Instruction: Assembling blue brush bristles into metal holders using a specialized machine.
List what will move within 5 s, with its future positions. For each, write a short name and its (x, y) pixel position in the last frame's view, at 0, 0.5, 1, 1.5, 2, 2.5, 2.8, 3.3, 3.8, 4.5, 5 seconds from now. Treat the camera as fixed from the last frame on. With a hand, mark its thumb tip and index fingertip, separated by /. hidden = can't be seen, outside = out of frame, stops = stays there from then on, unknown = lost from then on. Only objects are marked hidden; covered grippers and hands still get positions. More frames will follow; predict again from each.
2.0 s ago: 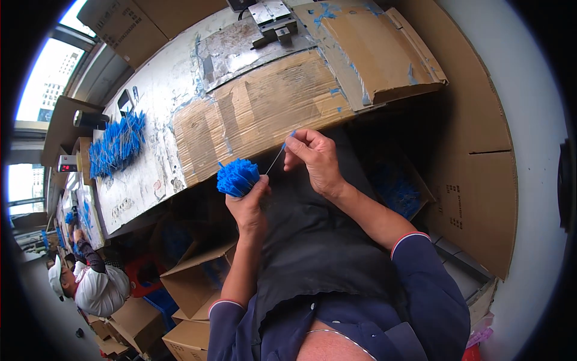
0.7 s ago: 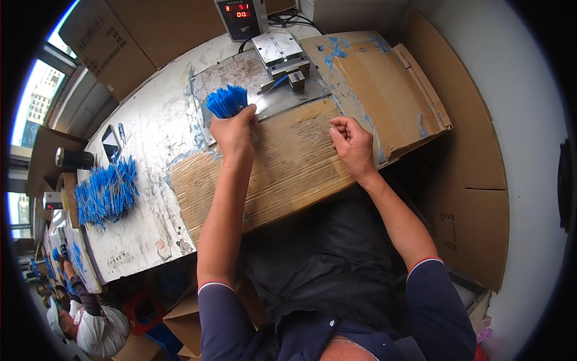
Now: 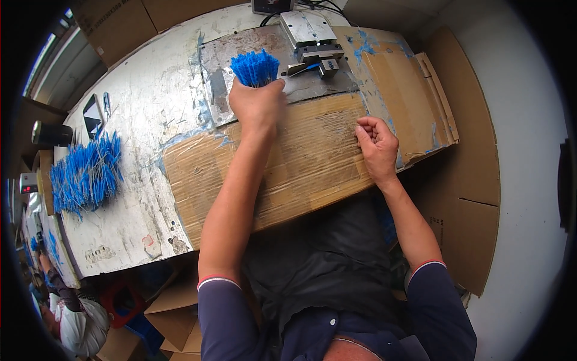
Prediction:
tight bundle of blue-tipped wire brushes: (255, 69) (257, 66) (257, 66) (249, 69) (243, 175) (274, 216) (286, 232) (293, 254) (320, 260) (314, 270) (321, 264)
single blue-tipped wire brush: (305, 69) (306, 69) (303, 68) (301, 70) (322, 129) (335, 177) (325, 212) (314, 237) hidden hidden hidden
left hand: (279, 82)/(266, 79) (283, 79)/(269, 75) (283, 80)/(270, 74) (274, 82)/(261, 79) (280, 170)/(266, 167) (304, 215)/(293, 211) (316, 234)/(304, 224) (322, 260)/(310, 248) (336, 276)/(329, 262) (340, 278)/(328, 260) (339, 269)/(332, 259)

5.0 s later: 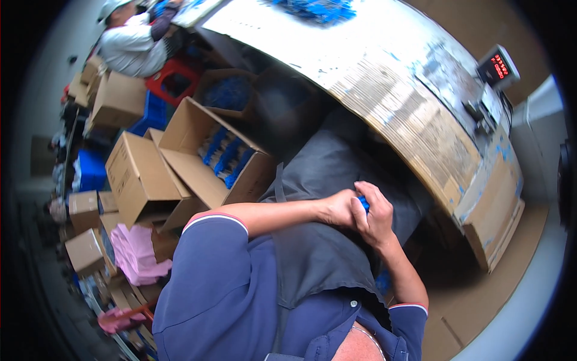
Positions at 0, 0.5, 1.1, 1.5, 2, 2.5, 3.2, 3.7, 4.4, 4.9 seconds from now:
tight bundle of blue-tipped wire brushes: (362, 204) (310, 180) (303, 168) (296, 168) (305, 155) (270, 164) (222, 125) (205, 120) (202, 147) (220, 150)
left hand: (361, 226)/(364, 217) (355, 217)/(354, 207) (349, 200)/(355, 192) (333, 206)/(334, 200) (337, 183)/(341, 172) (306, 177)/(311, 171) (280, 133)/(286, 136) (267, 130)/(269, 132) (226, 155)/(227, 158) (242, 159)/(243, 166)
right hand: (350, 205)/(356, 186) (335, 191)/(338, 173) (313, 174)/(317, 157) (324, 177)/(326, 170) (335, 158)/(341, 146) (325, 178)/(318, 154) (289, 152)/(288, 131) (280, 168)/(271, 131) (295, 77)/(277, 55) (304, 79)/(281, 54)

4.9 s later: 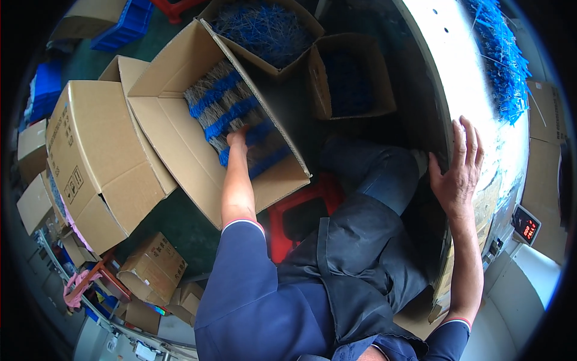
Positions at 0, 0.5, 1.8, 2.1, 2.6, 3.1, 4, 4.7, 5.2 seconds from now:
tight bundle of blue-tipped wire brushes: (238, 129) (243, 127) (244, 149) (244, 149) (244, 149) (244, 149) (244, 149) hidden hidden
left hand: (248, 123)/(244, 129) (251, 122)/(241, 131) (257, 151)/(244, 133) (263, 141)/(250, 124) (253, 152)/(246, 142) (229, 153)/(227, 143) (227, 162)/(225, 156) (242, 165)/(242, 162) (438, 161)/(439, 150)

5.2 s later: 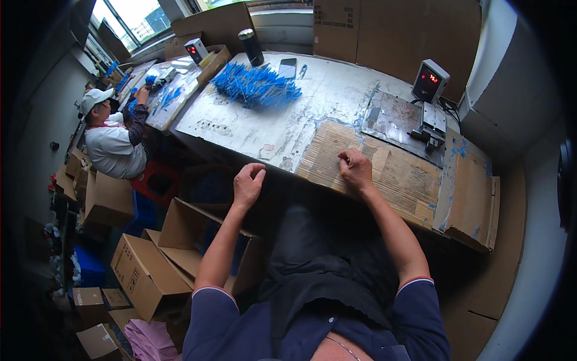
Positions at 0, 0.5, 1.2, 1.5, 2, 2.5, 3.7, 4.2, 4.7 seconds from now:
single blue-tipped wire brush: hidden hidden hidden (310, 126) (320, 108) (321, 106) (328, 103) stops
loose handful of blue-tipped wire brushes: hidden (285, 90) (285, 90) (285, 90) (285, 90) (280, 87) (301, 101) (284, 72) (269, 83)
left hand: (262, 171)/(261, 167) (270, 85)/(266, 76) (292, 96)/(297, 94) (302, 124)/(306, 121) (286, 105)/(273, 82) (275, 100)/(271, 88) (290, 110)/(294, 103) (288, 88)/(285, 83) (266, 84)/(264, 79)
right hand: (343, 159)/(341, 157) (335, 154)/(335, 153) (336, 135)/(336, 125) (318, 136)/(313, 126) (326, 119)/(322, 117) stops

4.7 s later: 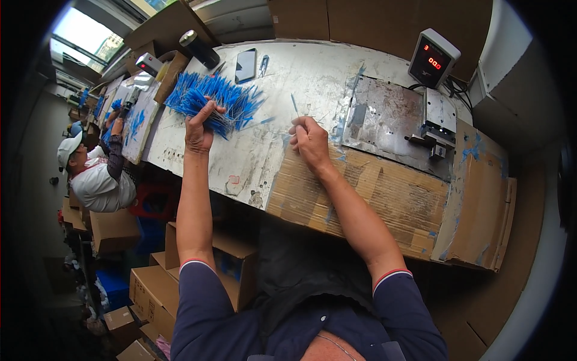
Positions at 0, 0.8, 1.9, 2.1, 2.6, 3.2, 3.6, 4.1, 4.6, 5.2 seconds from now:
single blue-tipped wire brush: (296, 107) (291, 106) (292, 109) (292, 106) (303, 103) (320, 97) (306, 106) (321, 100) (340, 99) hidden
loose handful of blue-tipped wire brushes: (209, 112) (219, 129) (245, 127) (250, 124) (284, 129) (258, 122) (267, 118) (294, 100) (299, 99) (286, 102)
left hand: (213, 104)/(210, 98) (231, 116)/(225, 112) (251, 133)/(241, 116) (250, 131)/(243, 116) (288, 133)/(281, 120) (277, 120)/(272, 111) (279, 117)/(278, 111) (309, 108)/(308, 100) (319, 107)/(322, 100) (310, 99)/(309, 92)
right hand: (298, 126)/(292, 123) (297, 126)/(291, 123) (296, 128)/(290, 125) (296, 127)/(290, 123) (300, 123)/(294, 117) (315, 118)/(308, 107) (305, 122)/(298, 118) (312, 113)/(312, 108) (321, 111)/(323, 107) (346, 103)/(347, 104)

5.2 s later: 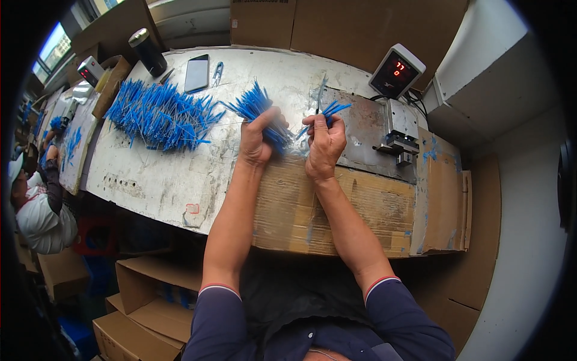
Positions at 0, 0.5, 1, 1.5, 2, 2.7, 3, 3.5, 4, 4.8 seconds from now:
loose handful of blue-tipped wire brushes: (261, 114) (274, 113) (269, 111) (248, 117) (265, 113) (281, 115) (272, 116) (263, 113) (284, 117) (287, 119)
small bunch of blue-tipped wire brushes: (329, 115) (314, 109) (300, 110) (316, 105) (345, 100) (317, 104) (348, 107) (322, 114) (328, 105) (356, 107)
left hand: (275, 111)/(273, 104) (292, 118)/(288, 113) (289, 116)/(285, 110) (260, 108)/(254, 103) (285, 116)/(281, 111) (299, 128)/(300, 120) (294, 122)/(290, 116) (283, 117)/(279, 109) (302, 130)/(299, 123) (306, 135)/(302, 130)
right hand: (317, 115)/(317, 116) (307, 115)/(305, 114) (296, 120)/(292, 119) (315, 115)/(313, 113) (332, 104)/(325, 104) (303, 113)/(303, 112) (337, 105)/(333, 106) (304, 118)/(305, 112) (311, 110)/(311, 103) (338, 105)/(337, 108)

